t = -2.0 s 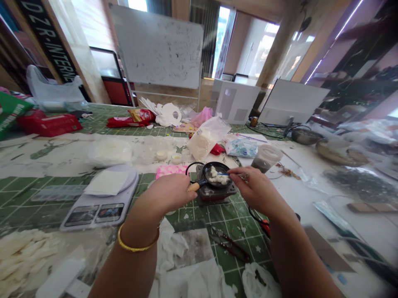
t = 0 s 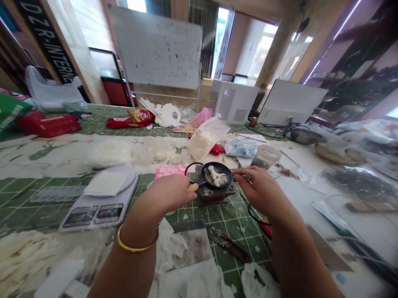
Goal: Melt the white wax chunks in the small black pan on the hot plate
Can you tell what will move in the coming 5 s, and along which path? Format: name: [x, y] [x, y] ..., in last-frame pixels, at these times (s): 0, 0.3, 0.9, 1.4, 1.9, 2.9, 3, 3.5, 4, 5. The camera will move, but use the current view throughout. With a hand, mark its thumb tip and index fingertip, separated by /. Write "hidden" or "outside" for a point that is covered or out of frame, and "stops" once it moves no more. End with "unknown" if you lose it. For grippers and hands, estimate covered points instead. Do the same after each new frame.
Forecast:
thin blue metal stirring spoon: [234, 175] [234, 174] [228, 175] [230, 179] [225, 173] [225, 173] [233, 175] [226, 177] [232, 179] [232, 175]

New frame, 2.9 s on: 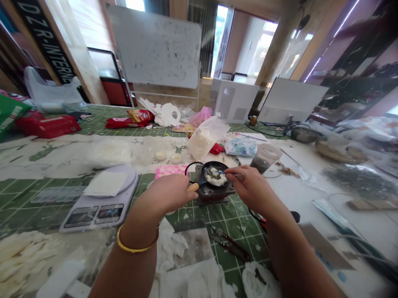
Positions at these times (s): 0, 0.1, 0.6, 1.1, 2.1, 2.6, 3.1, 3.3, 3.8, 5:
thin blue metal stirring spoon: [226, 173] [234, 175] [227, 177] [233, 179] [232, 175] [224, 176] [235, 176] [228, 174] [233, 180] [227, 173]

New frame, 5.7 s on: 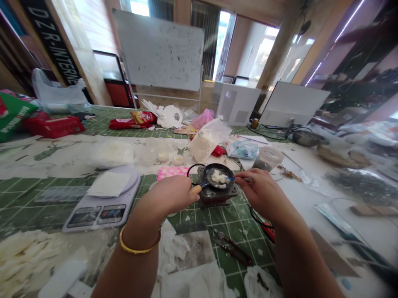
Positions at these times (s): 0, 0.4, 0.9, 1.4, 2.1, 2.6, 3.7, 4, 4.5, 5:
thin blue metal stirring spoon: [236, 178] [232, 183] [226, 177] [232, 179] [237, 178] [228, 179] [224, 175] [225, 181] [232, 175] [232, 183]
right hand: [235, 180]/[230, 180] [234, 180]/[228, 181] [232, 179]/[226, 178] [233, 178]/[228, 178] [235, 179]/[230, 178] [235, 180]/[228, 179] [229, 179]/[223, 176] [232, 180]/[225, 178] [235, 178]/[229, 177] [234, 182]/[227, 182]

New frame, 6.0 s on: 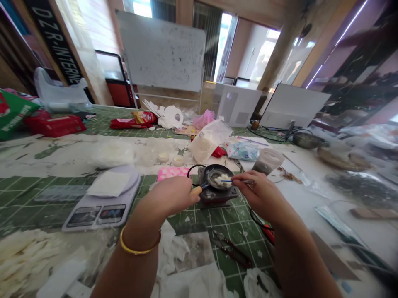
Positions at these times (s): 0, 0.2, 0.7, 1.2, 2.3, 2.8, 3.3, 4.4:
thin blue metal stirring spoon: [233, 180] [227, 175] [237, 179] [229, 182] [226, 176] [235, 177] [228, 181] [221, 176]

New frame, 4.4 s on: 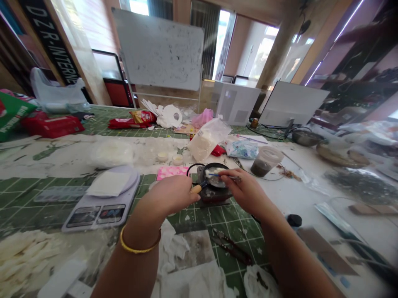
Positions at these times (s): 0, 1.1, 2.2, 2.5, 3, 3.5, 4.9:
thin blue metal stirring spoon: [221, 175] [226, 179] [238, 181] [244, 182] [240, 181] stops
crumpled white tissue: [261, 283] [261, 283] [261, 283] outside [232, 217] [225, 188] [221, 195]
left hand: [200, 196]/[187, 199] [201, 195]/[187, 199] [237, 250]/[225, 241] outside/[269, 291] [231, 223]/[225, 225] [217, 190]/[214, 193] [220, 190]/[211, 195]
right hand: [228, 178]/[221, 176] [233, 180]/[227, 179] [239, 180]/[234, 182] [246, 179]/[240, 184] [245, 180]/[239, 183] stops

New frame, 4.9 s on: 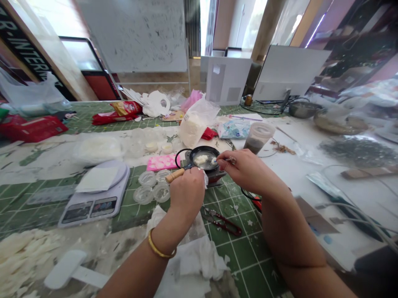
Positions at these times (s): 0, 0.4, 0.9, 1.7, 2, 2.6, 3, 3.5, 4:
thin blue metal stirring spoon: [221, 161] [222, 159] [222, 158] [222, 157] [223, 157] [224, 158] [222, 155] [213, 154] [212, 156]
crumpled white tissue: [204, 177] [208, 177] [202, 174] [212, 186] [211, 172] [234, 265] [243, 259] stops
left hand: [202, 172]/[195, 178] [212, 184]/[210, 183] [198, 184]/[196, 173] [211, 187]/[211, 192] [213, 178]/[215, 176] [235, 258]/[236, 254] [211, 194]/[214, 178] [183, 173]/[175, 180] [183, 169]/[173, 181]
right hand: [222, 160]/[218, 164] [223, 159]/[220, 165] [222, 156]/[222, 165] [223, 155]/[226, 166] [223, 155]/[226, 168] [223, 153]/[223, 161] [223, 151]/[219, 156] [217, 154]/[214, 157] [213, 156]/[210, 157]

